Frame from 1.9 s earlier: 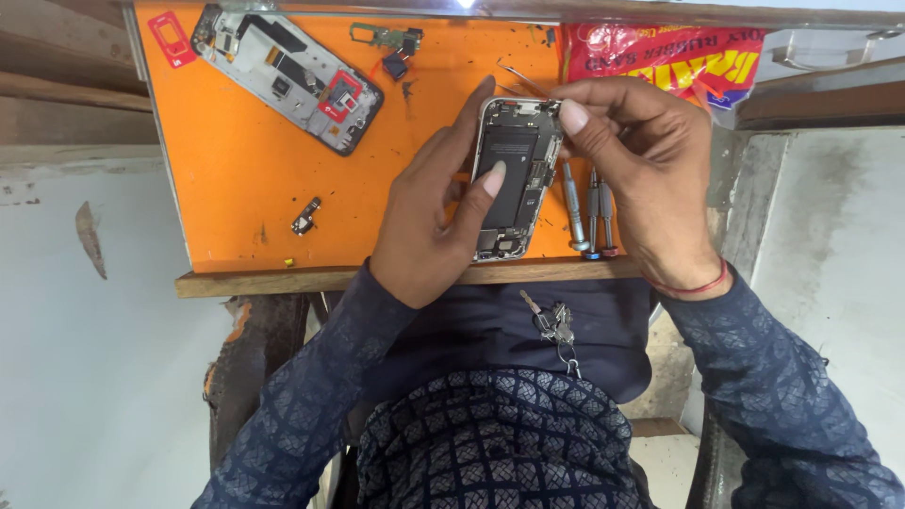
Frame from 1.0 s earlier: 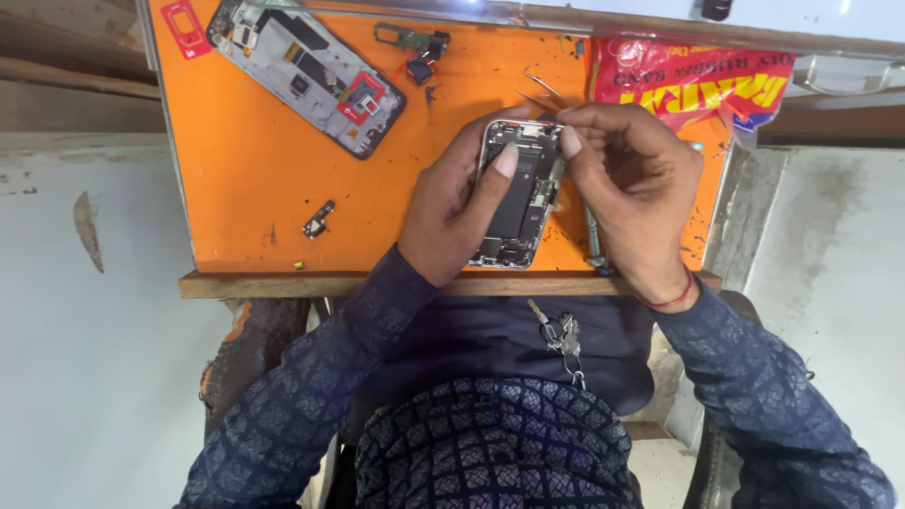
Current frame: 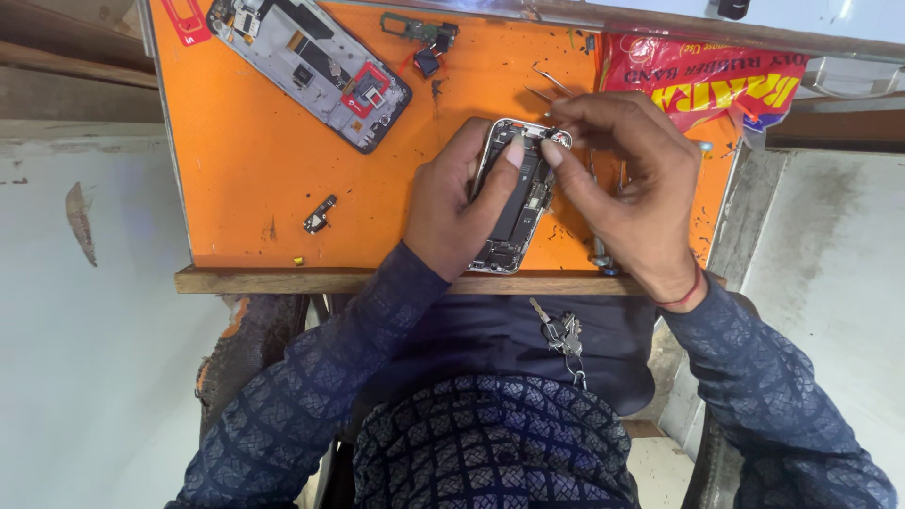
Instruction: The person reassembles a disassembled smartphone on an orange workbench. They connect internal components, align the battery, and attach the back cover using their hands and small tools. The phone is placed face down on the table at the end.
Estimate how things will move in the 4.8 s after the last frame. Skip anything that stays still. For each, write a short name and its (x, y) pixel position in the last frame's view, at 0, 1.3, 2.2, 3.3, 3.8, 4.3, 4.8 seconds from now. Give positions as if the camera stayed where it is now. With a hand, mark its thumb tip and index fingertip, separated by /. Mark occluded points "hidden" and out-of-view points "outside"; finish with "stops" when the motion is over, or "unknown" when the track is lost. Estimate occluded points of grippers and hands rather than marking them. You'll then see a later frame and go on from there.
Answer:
left hand: (518, 151)/(520, 142) (520, 163)/(522, 117) (526, 164)/(526, 116) (530, 161)/(529, 119) (521, 158)/(525, 121) (516, 152)/(532, 115) (538, 174)/(551, 122)
right hand: (556, 149)/(567, 110) (539, 151)/(549, 130) (542, 152)/(554, 130) (543, 149)/(556, 128) (541, 149)/(552, 132) (552, 161)/(560, 134) (583, 146)/(577, 117)

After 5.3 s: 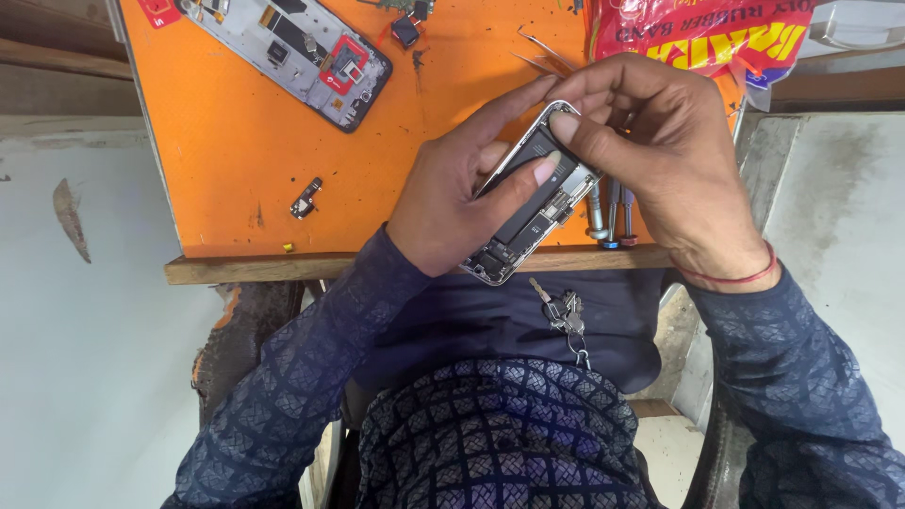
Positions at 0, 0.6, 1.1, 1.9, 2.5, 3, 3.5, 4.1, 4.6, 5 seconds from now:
open silver phone body with black battery: (529, 192) (529, 193) (528, 196) (548, 179) (535, 136) (537, 136) (535, 132) (540, 130) stops
left hand: (543, 173)/(544, 78) (547, 173)/(547, 76) (544, 177)/(542, 71) (553, 210)/(552, 117) (541, 174)/(527, 82) (544, 172)/(527, 96) (544, 165)/(521, 95) (546, 171)/(524, 107) (549, 173)/(523, 107) (549, 165)/(526, 86)
right hand: (561, 126)/(556, 100) (557, 128)/(556, 103) (561, 134)/(559, 111) (569, 101)/(568, 68) (580, 142)/(588, 79) (568, 154)/(584, 79) (580, 161)/(588, 73) (576, 154)/(609, 86) (574, 149)/(611, 82) (584, 140)/(603, 69)

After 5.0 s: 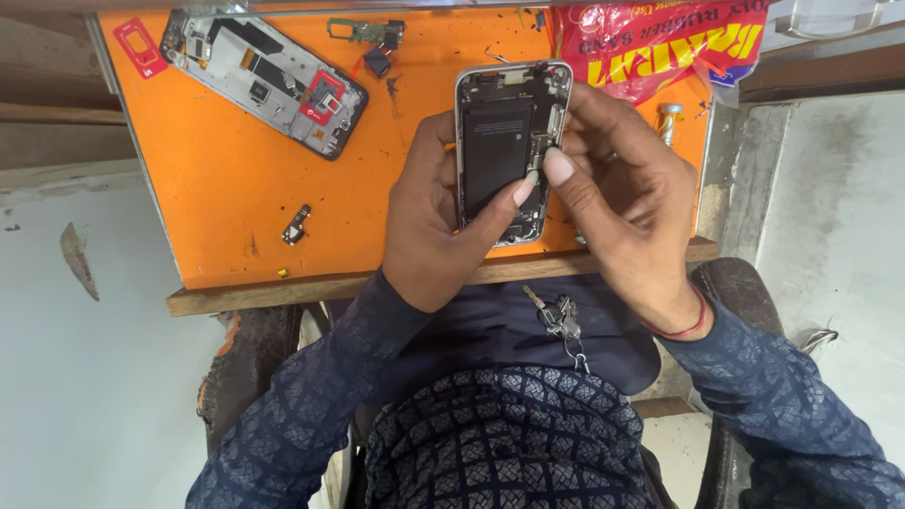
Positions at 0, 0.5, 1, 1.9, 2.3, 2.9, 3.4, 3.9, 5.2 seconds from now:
open silver phone body with black battery: (509, 153) (515, 153) (513, 155) (515, 150) (515, 156) (508, 148) (509, 156) (530, 180) (572, 214)
left hand: (521, 189)/(494, 114) (524, 192)/(496, 121) (524, 190)/(492, 121) (525, 186)/(495, 123) (524, 190)/(494, 136) (527, 187)/(487, 120) (532, 181)/(490, 126) (549, 199)/(500, 169) (557, 243)/(542, 201)
right hand: (553, 164)/(566, 96) (549, 160)/(562, 101) (545, 160)/(558, 102) (556, 160)/(567, 95) (543, 154)/(566, 95) (576, 139)/(549, 111) (571, 161)/(551, 121) (580, 176)/(577, 138) (590, 192)/(633, 179)

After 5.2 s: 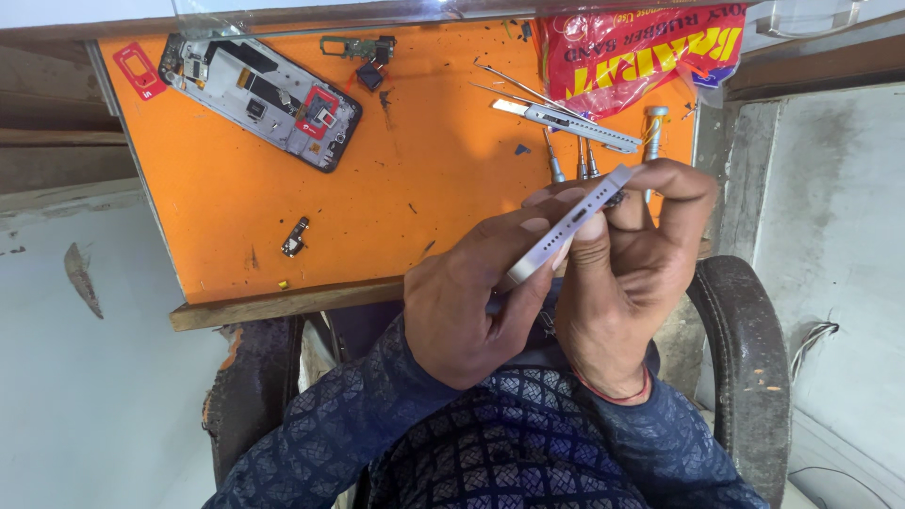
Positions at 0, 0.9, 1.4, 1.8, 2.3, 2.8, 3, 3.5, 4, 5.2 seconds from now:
open silver phone body with black battery: (561, 233) (525, 210) (540, 221) (562, 225) (517, 202) (515, 199) (507, 194) (486, 164) (524, 183) outside
left hand: (549, 261)/(531, 223) (536, 241)/(491, 198) (546, 242)/(506, 205) (551, 253)/(526, 219) (529, 228)/(487, 194) (530, 223)/(490, 185) (526, 214)/(488, 175) (480, 182)/(446, 129) (472, 191)/(521, 171) outside
right hand: (579, 211)/(620, 197) (589, 196)/(587, 188) (580, 200)/(587, 192) (581, 202)/(591, 195) (571, 187)/(565, 175) (564, 188)/(564, 171) (557, 174)/(551, 158) (530, 215)/(566, 124) (531, 123)/(569, 13) outside

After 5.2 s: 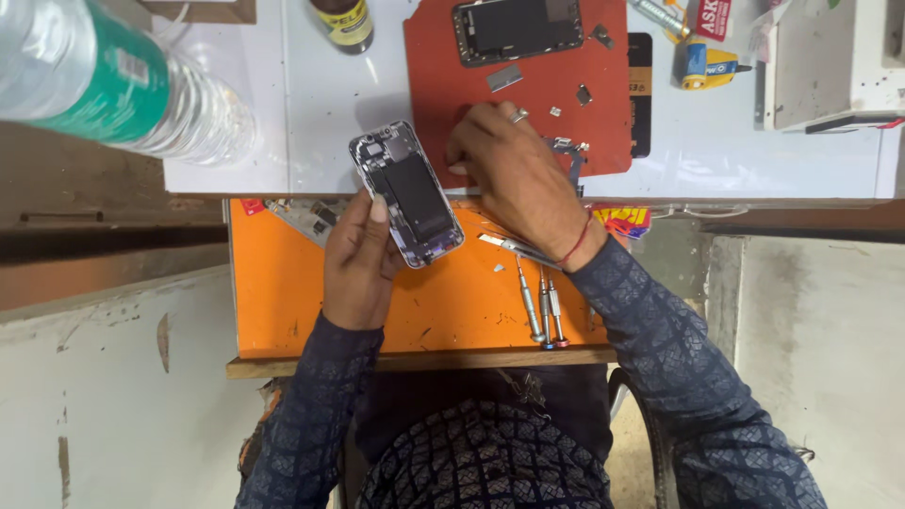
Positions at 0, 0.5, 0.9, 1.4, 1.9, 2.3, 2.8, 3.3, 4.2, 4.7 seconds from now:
open silver phone body with black battery: (407, 194) (439, 155) (449, 151) (442, 159) (444, 164) (446, 161) (451, 154) (453, 145) (457, 156) (467, 148)
left hand: (378, 202)/(398, 174) (429, 167)/(415, 147) (423, 173)/(375, 136) (440, 207)/(414, 195) (442, 227)/(434, 200) (437, 220)/(430, 190) (429, 205)/(423, 169) (495, 201)/(413, 143) (438, 212)/(414, 104) (438, 199)/(446, 90)
right hand: (469, 171)/(460, 159) (604, 117)/(616, 110) (612, 101)/(599, 95) (506, 148)/(497, 135) (503, 200)/(496, 190) (509, 216)/(493, 200) (486, 226)/(473, 209) (598, 36)/(579, 28) (568, 47)/(581, 13) (570, 45)/(589, 13)

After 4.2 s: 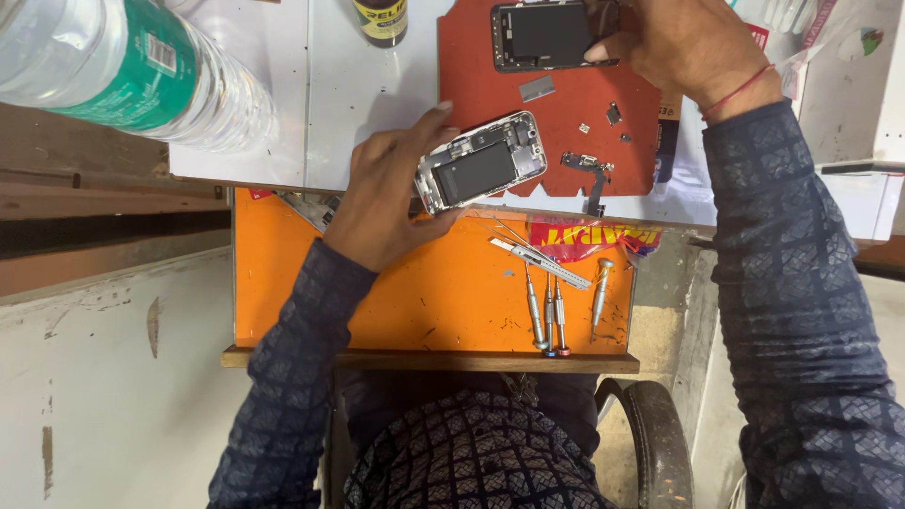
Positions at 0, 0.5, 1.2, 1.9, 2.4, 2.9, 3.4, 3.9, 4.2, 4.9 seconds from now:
black phone display panel: (556, 35) (558, 30) (500, 92) (524, 113) (525, 127) (522, 128) (520, 129) (510, 117) (499, 112) (501, 120)
left hand: (453, 216)/(442, 107) (455, 203)/(475, 94) (486, 122)/(453, 31) (488, 128)/(493, 109) (489, 135)/(495, 119) (489, 137)/(495, 118) (485, 135)/(491, 118) (483, 121)/(487, 92) (472, 119)/(474, 72) (460, 126)/(479, 83)
right hand: (597, 54)/(613, 21) (599, 52)/(620, 21) (574, 80)/(568, 67) (555, 170)/(558, 141) (531, 171)/(543, 135) (531, 169)/(537, 138) (528, 168)/(535, 138) (527, 159)/(529, 140) (526, 161)/(528, 135) (493, 183)/(481, 139)

